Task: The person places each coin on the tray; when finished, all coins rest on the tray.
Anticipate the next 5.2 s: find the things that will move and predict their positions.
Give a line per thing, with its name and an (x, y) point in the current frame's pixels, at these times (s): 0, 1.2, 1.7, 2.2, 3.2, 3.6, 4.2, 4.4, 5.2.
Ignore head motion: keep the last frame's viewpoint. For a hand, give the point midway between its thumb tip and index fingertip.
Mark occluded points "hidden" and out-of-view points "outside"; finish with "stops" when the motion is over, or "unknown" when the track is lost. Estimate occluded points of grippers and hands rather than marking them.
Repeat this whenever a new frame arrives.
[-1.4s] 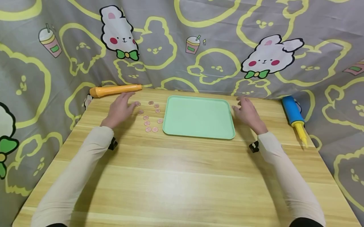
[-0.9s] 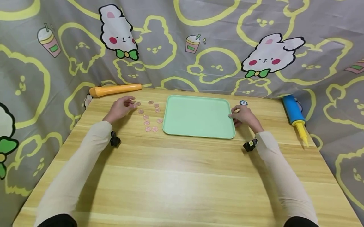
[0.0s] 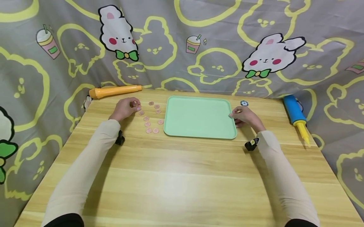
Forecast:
pink coin: (138, 107) (137, 106) (161, 102) (178, 104) (185, 106) stops
left hand: (139, 106) (136, 105) (161, 100) (178, 103) (183, 106) (180, 104) (162, 95) (155, 94) (150, 101)

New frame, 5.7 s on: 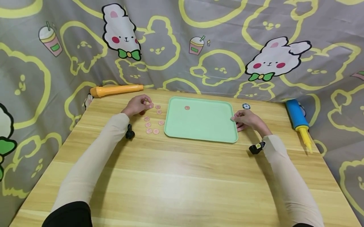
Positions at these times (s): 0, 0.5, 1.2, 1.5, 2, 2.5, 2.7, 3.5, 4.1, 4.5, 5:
pink coin: (151, 105) (147, 104) (158, 102) (167, 105) (182, 112) (185, 113) stops
left hand: (151, 104) (147, 104) (156, 101) (166, 104) (182, 111) (185, 112) (185, 113) (181, 101) (164, 91) (149, 98) (144, 111)

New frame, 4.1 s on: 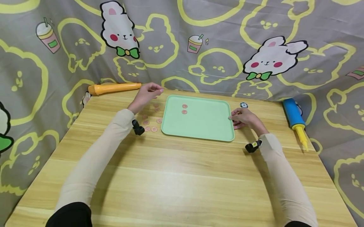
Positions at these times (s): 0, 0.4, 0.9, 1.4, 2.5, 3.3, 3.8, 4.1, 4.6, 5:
pink coin: (140, 111) (140, 111) (140, 111) (141, 112) (145, 108) (173, 109) (184, 116) stops
left hand: (162, 89) (148, 96) (142, 109) (142, 111) (142, 106) (172, 107) (184, 114) stops

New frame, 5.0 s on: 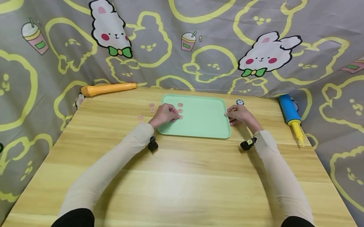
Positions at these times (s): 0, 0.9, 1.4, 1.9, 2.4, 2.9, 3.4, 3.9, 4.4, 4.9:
pink coin: (151, 105) (151, 105) (151, 105) (152, 105) (150, 104) (150, 104) (159, 104) (168, 108) (176, 115) (177, 122)
left hand: (179, 116) (159, 100) (147, 100) (151, 104) (150, 105) (150, 102) (158, 102) (167, 106) (175, 114) (177, 121)

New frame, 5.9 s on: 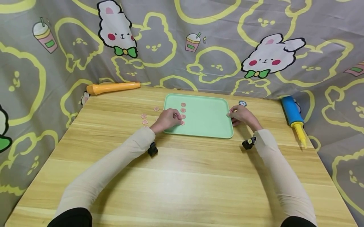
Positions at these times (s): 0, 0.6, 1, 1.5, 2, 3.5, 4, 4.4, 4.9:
pink coin: (156, 109) (156, 109) (156, 109) (156, 109) (156, 109) (170, 110) (176, 120) (180, 127) (181, 129)
left hand: (181, 122) (181, 116) (170, 103) (156, 101) (156, 106) (171, 108) (177, 120) (179, 125) (181, 127)

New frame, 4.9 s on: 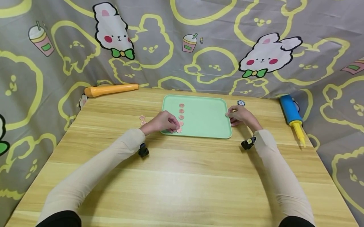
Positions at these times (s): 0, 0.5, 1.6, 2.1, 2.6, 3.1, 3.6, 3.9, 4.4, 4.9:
pink coin: (142, 118) (142, 118) (142, 118) (142, 118) (142, 118) (143, 118) (141, 116) (141, 116) (146, 113) (160, 106)
left hand: (179, 128) (178, 128) (164, 105) (145, 104) (143, 116) (143, 118) (141, 117) (141, 115) (146, 111) (161, 104)

